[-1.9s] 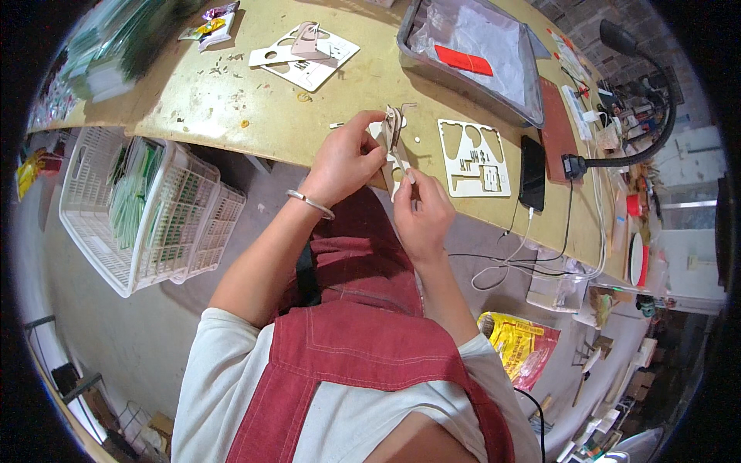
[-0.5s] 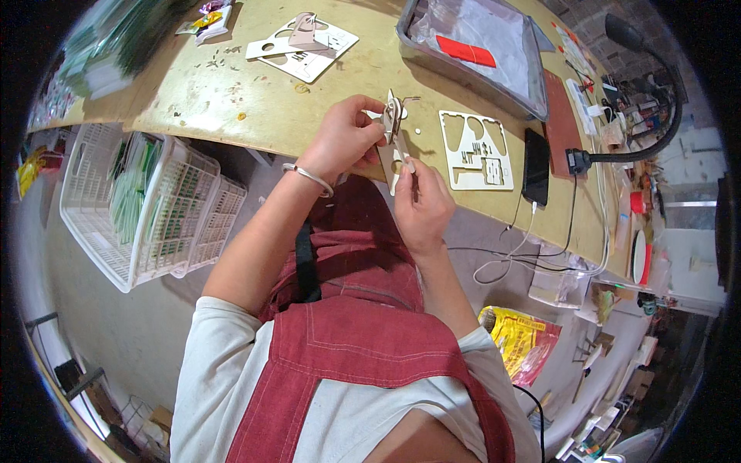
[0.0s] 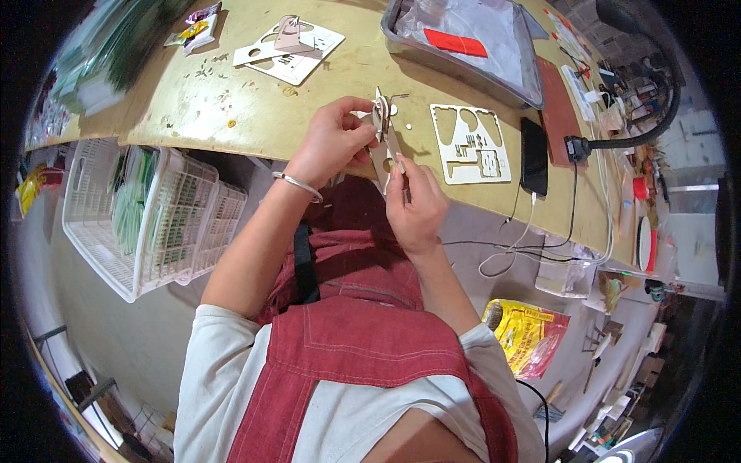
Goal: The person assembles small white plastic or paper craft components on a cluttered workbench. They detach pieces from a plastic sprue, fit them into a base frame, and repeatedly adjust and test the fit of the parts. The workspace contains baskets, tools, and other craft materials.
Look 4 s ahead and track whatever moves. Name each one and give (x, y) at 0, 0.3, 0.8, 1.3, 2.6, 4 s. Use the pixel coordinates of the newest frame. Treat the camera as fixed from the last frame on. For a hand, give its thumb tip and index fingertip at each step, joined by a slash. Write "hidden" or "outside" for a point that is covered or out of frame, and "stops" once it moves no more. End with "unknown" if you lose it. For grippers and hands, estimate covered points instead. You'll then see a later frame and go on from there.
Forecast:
long wooden lever piece with rounded head: (388, 132) (387, 129) (385, 126) (380, 127) (381, 129) (418, 157)
right hand: (396, 170)/(399, 158) (397, 165)/(399, 153) (389, 164)/(393, 151) (386, 167)/(391, 154) (390, 169)/(395, 157) (435, 172)/(435, 170)

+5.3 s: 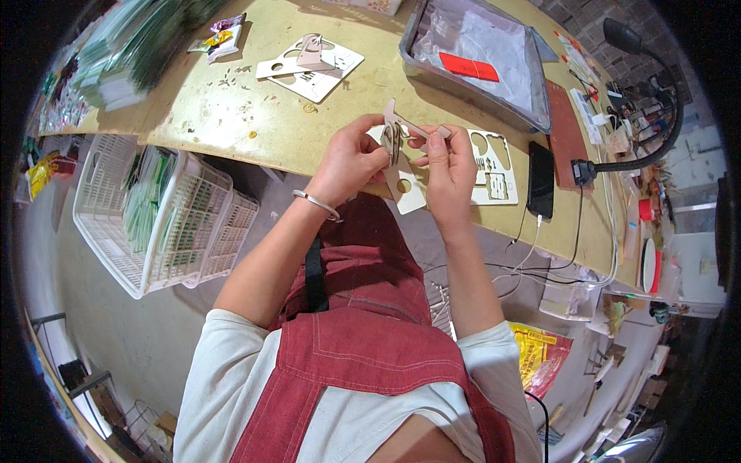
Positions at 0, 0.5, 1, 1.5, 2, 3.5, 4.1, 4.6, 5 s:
long wooden lever piece with rounded head: (411, 125) (414, 136) (402, 157) (400, 151) (396, 148) (396, 150) (395, 153) (394, 152) (401, 153)
right hand: (433, 134)/(422, 129) (438, 158)/(436, 149) (417, 196)/(420, 187) (405, 180)/(409, 172) (403, 183)/(407, 175) (408, 183)/(411, 174) (403, 185)/(409, 181) (404, 183)/(407, 180) (412, 181)/(412, 180)

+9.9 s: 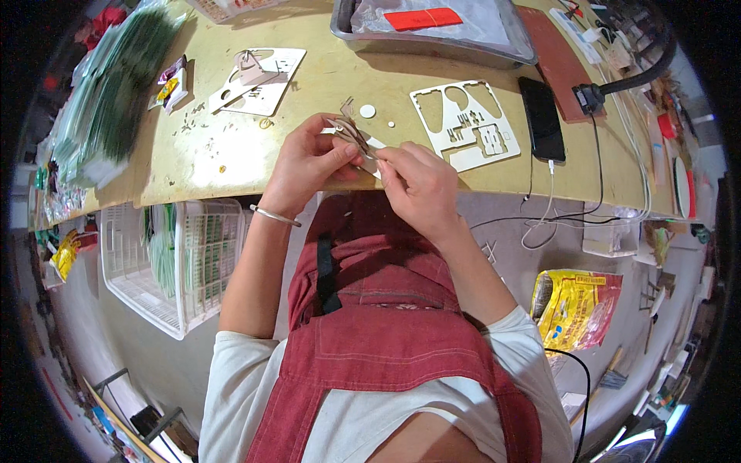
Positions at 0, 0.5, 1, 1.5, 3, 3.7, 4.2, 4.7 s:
left hand: (357, 144)/(354, 124) (354, 148)/(352, 122) (355, 146)/(350, 125) (352, 150)/(352, 126) (352, 164)/(329, 122) (356, 154)/(340, 114) (355, 151)/(341, 116) (352, 148)/(337, 113)
right hand: (383, 166)/(381, 158) (379, 168)/(379, 158) (379, 168)/(379, 160) (369, 160)/(381, 157) (366, 172)/(371, 158) (375, 164)/(377, 151) (375, 160)/(376, 152) (385, 173)/(390, 136)

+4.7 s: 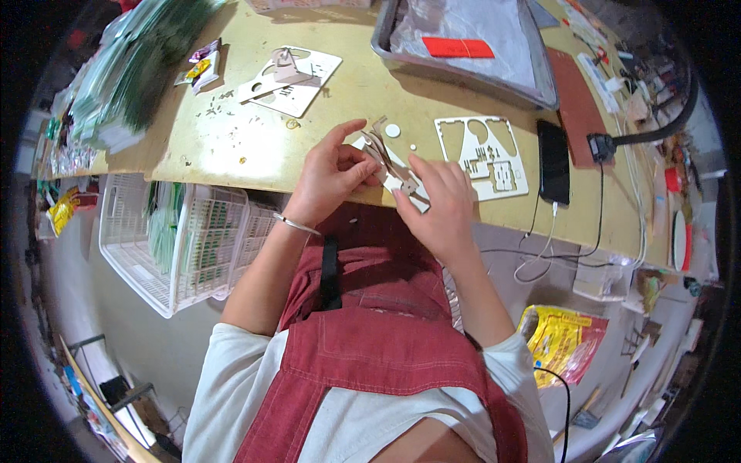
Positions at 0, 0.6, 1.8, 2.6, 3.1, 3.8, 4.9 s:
wooden model with white base and crank: (387, 169) (356, 160) (363, 153) (364, 155) (364, 154) (361, 152) hidden
long wooden lever piece with rounded head: (388, 162) (342, 138) stops
left hand: (374, 162)/(365, 126) (339, 163)/(330, 132) (368, 203)/(353, 178) stops
right hand: (402, 192)/(413, 158) (378, 201)/(385, 157) (376, 105)/(374, 106) (379, 122)/(377, 114) (390, 130)/(392, 113) (367, 175)/(364, 157) (389, 134)/(378, 118)

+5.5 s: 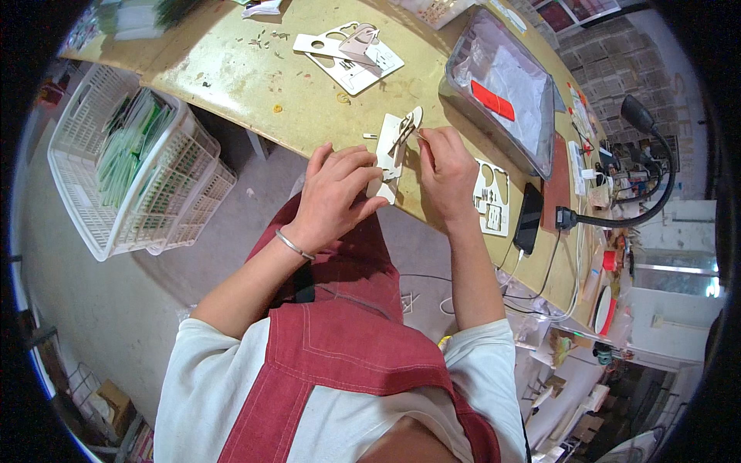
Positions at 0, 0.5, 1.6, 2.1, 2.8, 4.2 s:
left hand: (381, 202)/(379, 173) (380, 202)/(379, 173) (377, 199)/(377, 171) (375, 199)/(378, 172) (358, 178)/(363, 157) (379, 171)/(376, 160)

